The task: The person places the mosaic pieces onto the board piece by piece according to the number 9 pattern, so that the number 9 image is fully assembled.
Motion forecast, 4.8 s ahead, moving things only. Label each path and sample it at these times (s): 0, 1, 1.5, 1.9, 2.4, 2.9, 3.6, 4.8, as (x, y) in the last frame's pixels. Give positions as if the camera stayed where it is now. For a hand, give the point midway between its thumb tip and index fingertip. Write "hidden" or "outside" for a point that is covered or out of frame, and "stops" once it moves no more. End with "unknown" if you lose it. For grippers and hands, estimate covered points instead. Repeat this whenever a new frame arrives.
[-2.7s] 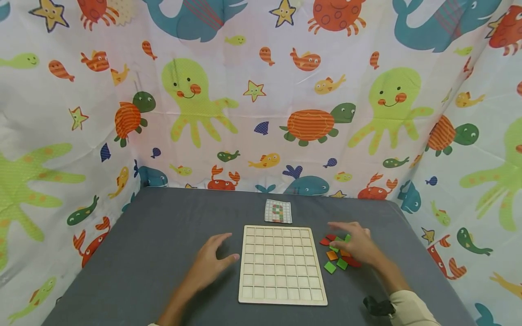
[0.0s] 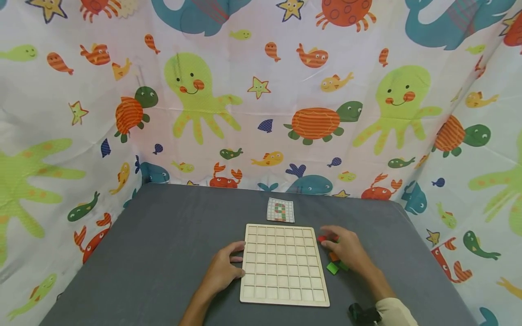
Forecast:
red quarter-circle mosaic piece: (321, 239) (295, 237) (286, 240) (278, 242) (274, 241) stops
right hand: (322, 235) (297, 234) (287, 235) (280, 236) (275, 236) (272, 235) (271, 234) (284, 227)

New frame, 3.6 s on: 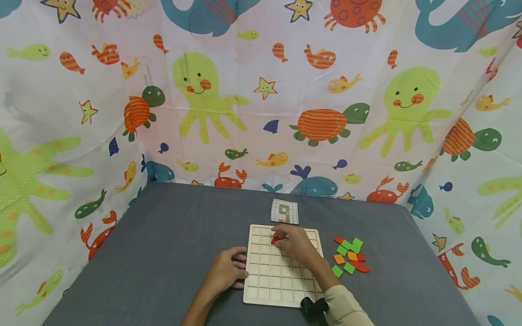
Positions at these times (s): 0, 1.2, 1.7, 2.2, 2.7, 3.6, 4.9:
right hand: (275, 235) (288, 228) (305, 225) (322, 224) (341, 225) (357, 238) (359, 244)

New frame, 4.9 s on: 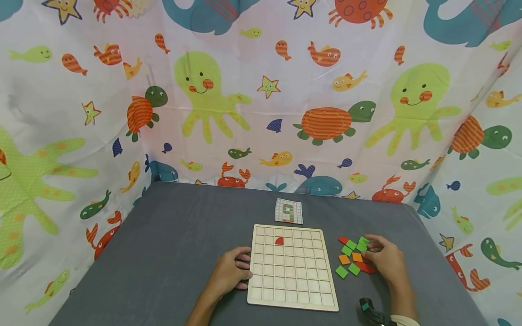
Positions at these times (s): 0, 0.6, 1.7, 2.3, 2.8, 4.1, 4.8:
green square mosaic piece: (361, 247) (360, 244) (322, 239) (305, 241) (296, 243) (291, 241) (289, 241)
right hand: (364, 244) (363, 241) (326, 233) (308, 234) (299, 236) (296, 233) (296, 234)

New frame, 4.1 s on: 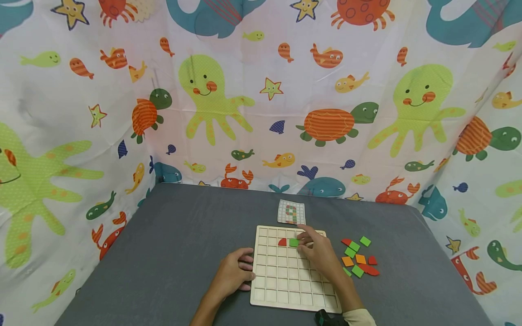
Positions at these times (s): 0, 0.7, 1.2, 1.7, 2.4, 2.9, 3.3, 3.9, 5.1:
red quarter-circle mosaic piece: (347, 242) (347, 242) (347, 242) (347, 242) (347, 242) (345, 241) (344, 242) (340, 242) (328, 238)
right hand: (299, 235) (299, 235) (314, 232) (332, 231) (344, 236) (344, 236) (343, 236) (340, 237) (329, 232)

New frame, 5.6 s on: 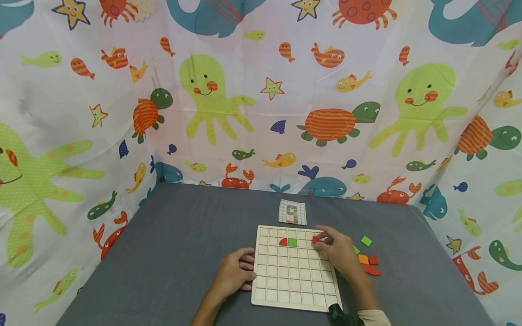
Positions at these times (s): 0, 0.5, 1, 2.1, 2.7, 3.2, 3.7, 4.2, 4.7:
red quarter-circle mosaic piece: (316, 239) (308, 243) (305, 243) stops
right hand: (316, 234) (308, 236) (306, 237) (306, 236) (315, 234) (333, 231) (349, 230) (360, 235) (364, 239)

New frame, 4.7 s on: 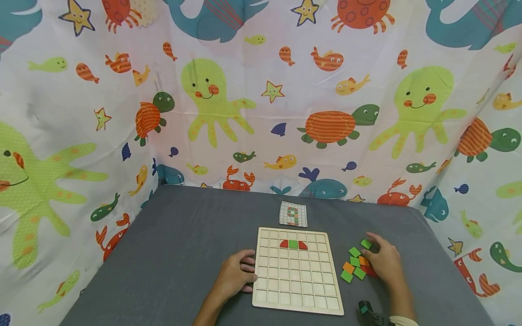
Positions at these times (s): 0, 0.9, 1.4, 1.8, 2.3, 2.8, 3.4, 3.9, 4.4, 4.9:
green square mosaic piece: (366, 244) (364, 247) (362, 244) (349, 237) (327, 237) (311, 240) (297, 246) (290, 251) (288, 252) (286, 253)
right hand: (365, 241) (365, 242) (364, 239) (352, 232) (330, 231) (314, 234) (300, 240) (291, 244) stops

